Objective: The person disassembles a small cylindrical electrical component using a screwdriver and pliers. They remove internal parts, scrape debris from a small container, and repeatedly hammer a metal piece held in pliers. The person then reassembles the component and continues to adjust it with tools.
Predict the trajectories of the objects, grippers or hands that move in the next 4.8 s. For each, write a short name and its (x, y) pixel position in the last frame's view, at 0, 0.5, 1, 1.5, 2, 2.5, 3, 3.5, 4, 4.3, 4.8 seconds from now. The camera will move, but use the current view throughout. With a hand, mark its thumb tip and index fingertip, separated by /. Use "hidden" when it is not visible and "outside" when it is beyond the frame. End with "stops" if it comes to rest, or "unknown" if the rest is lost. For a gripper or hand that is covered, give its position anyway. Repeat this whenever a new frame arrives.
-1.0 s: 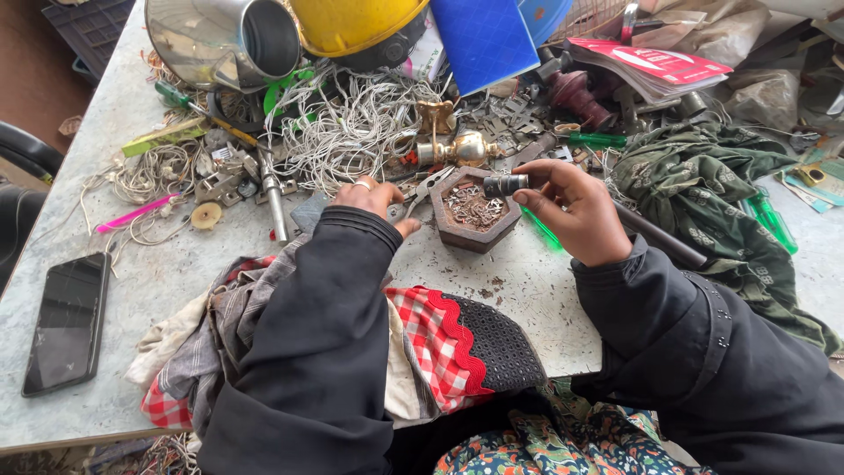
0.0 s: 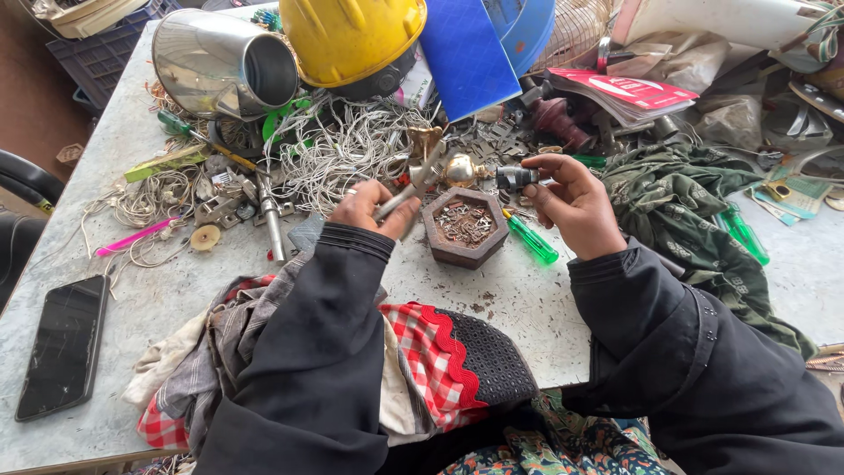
small black cylindrical component: (517, 178) (515, 181) (514, 187) (505, 191) (503, 193) (471, 192) stops
metal pliers: (406, 194) (443, 211) (447, 214) (450, 218) (446, 222) (423, 217) (428, 217) (433, 209) stops
dark metal hammer: (663, 261) (663, 261) (663, 261) (663, 261) (663, 261) (663, 261) (615, 219) (540, 156) (604, 126) (588, 126) (582, 132)
left hand: (417, 203)/(390, 212) (446, 226)/(424, 220) (448, 231)/(424, 223) (455, 239)/(427, 214) (449, 236)/(426, 220) (440, 224)/(398, 229) (436, 216)/(402, 234) (443, 208)/(409, 227) (439, 212)/(407, 227) (441, 210)/(409, 216) (441, 215)/(401, 222)
right hand: (529, 192)/(528, 164) (527, 193)/(524, 164) (523, 196)/(516, 167) (517, 204)/(510, 176) (518, 204)/(508, 173) (555, 191)/(556, 165) (553, 196)/(560, 176) (561, 182)/(567, 140) (580, 173)/(594, 126) (567, 167)/(581, 130) (543, 181)/(558, 131)

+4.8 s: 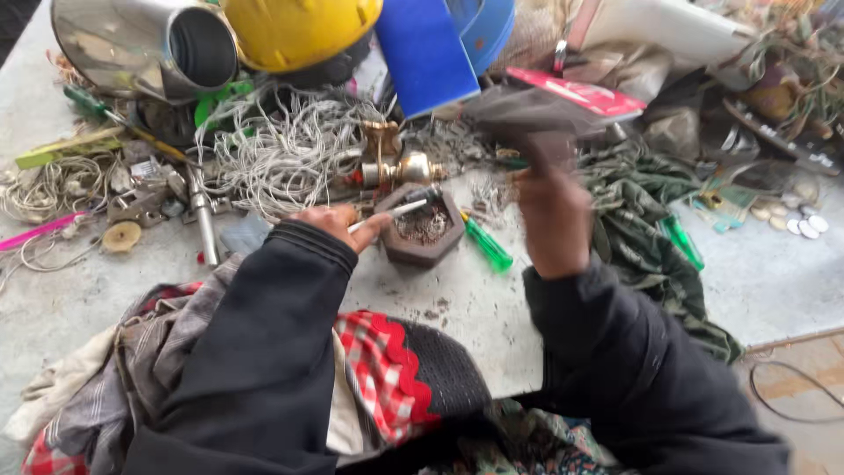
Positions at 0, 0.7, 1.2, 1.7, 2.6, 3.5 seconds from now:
small black cylindrical component: (422, 197) (415, 196) (427, 190) (416, 183) (419, 180) (451, 205)
metal pliers: (386, 215) (380, 216) (382, 209) (378, 204) (368, 204) (395, 220)
dark metal hammer: (541, 142) (564, 125) (521, 155) (485, 200) (557, 211) (568, 228)
left hand: (392, 217)/(351, 223) (393, 219)/(350, 219) (389, 224)/(356, 203) (385, 217)/(356, 196) (383, 217)/(353, 188) (404, 234)/(382, 208)
right hand: (498, 187)/(514, 136) (520, 178)/(520, 161) (504, 189)/(502, 171) (488, 196)/(484, 165) (503, 187)/(498, 157) (456, 218)/(461, 188)

